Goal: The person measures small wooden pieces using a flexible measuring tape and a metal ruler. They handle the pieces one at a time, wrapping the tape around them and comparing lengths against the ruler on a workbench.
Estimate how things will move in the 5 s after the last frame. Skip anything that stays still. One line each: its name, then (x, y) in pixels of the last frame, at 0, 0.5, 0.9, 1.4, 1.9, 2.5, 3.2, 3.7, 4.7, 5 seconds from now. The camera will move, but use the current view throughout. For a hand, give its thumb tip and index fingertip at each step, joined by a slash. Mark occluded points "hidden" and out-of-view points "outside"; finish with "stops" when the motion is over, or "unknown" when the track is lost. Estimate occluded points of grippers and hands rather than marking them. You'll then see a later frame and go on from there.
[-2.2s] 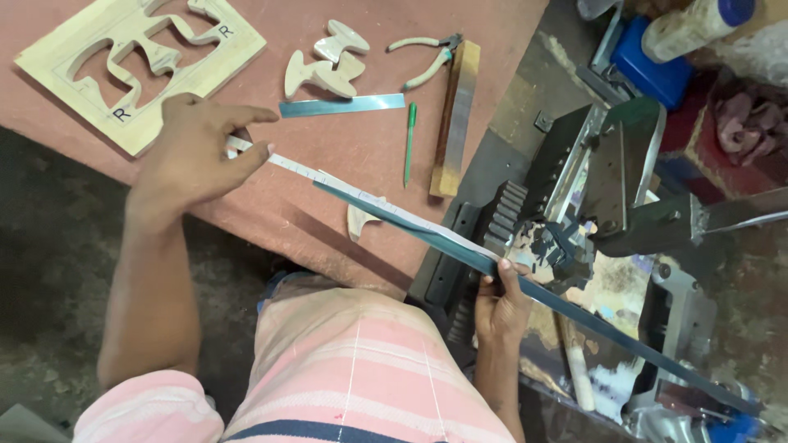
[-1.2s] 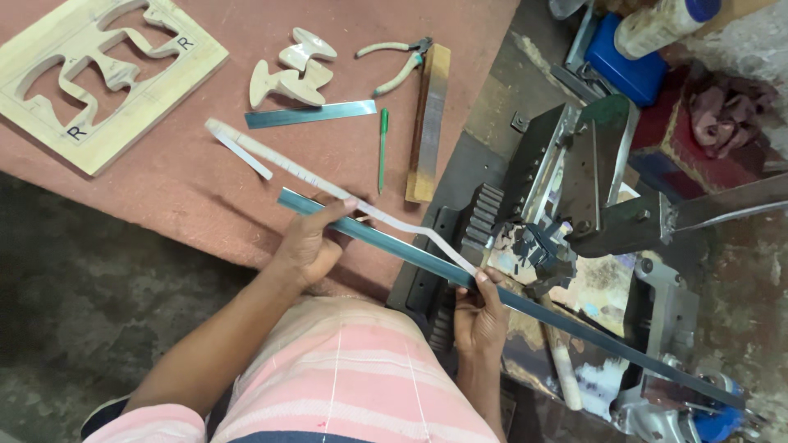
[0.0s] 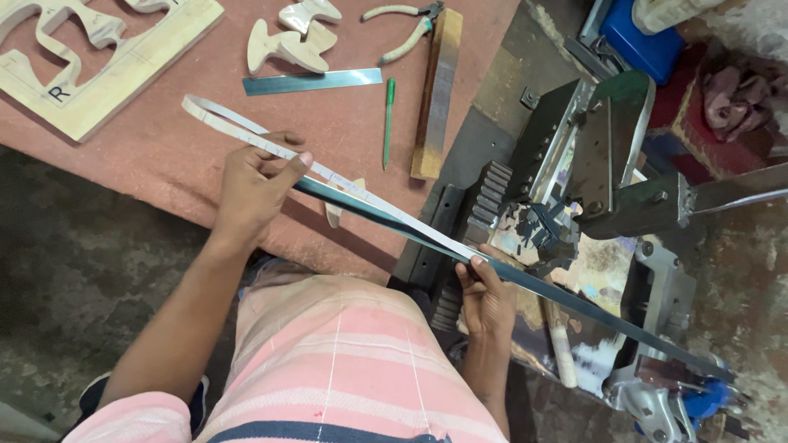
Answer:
white paper measuring tape: (268, 146) (256, 159) (271, 159) (276, 159) (254, 159) (231, 164) (231, 159) (230, 167) (278, 159) (286, 164)
long blue steel strip: (502, 271) (505, 271) (518, 280) (506, 276) (513, 276) (489, 269) (494, 271) (495, 273) (516, 286) (517, 285)
left hand: (307, 159)/(305, 154) (283, 159)/(279, 158) (306, 178)/(304, 162) (340, 189)/(342, 190) (317, 178)/(339, 185) (424, 243)/(433, 238) (423, 243)/(429, 240) (424, 246)/(432, 243) (341, 190)/(349, 195) (339, 192)/(352, 193)
right hand: (478, 259)/(484, 247) (481, 258)/(496, 248) (479, 260)/(496, 248) (474, 257)/(484, 247) (473, 254)/(477, 248) (453, 255)/(458, 247) (455, 255)/(454, 249) (456, 259)/(457, 249) (486, 264)/(491, 259) (494, 264)/(499, 260)

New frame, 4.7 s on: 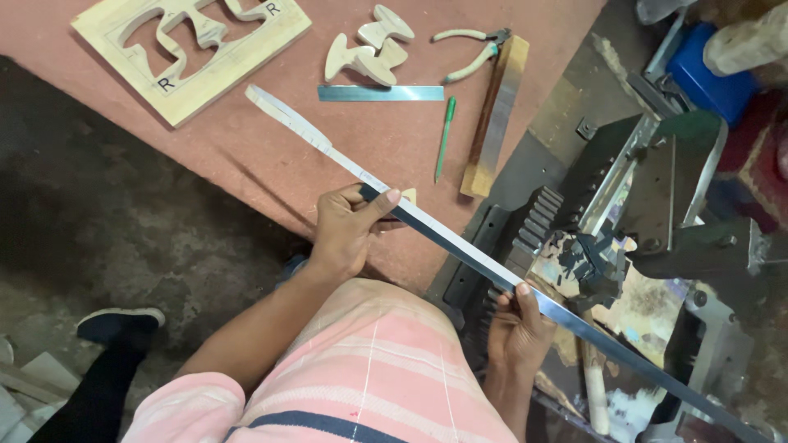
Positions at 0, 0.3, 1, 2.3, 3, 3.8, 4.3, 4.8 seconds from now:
white paper measuring tape: (335, 156) (341, 161) (350, 163) (327, 152) (337, 152) (342, 174) stops
long blue steel strip: (557, 313) (558, 311) (561, 312) (549, 298) (550, 299) (567, 313) stops
left hand: (393, 193)/(399, 198) (391, 194)/(402, 197) (387, 193)/(398, 198) (372, 184)/(370, 189) (362, 170)/(356, 177) (383, 201)/(386, 206) (390, 214)/(395, 216) (391, 209)/(396, 213)
right hand: (524, 287)/(530, 282) (532, 287)/(538, 284) (543, 294)/(543, 284) (535, 291)/(534, 288) (526, 287)/(527, 280) (541, 295)/(540, 292) (548, 298)/(545, 298) (541, 293)/(539, 291)

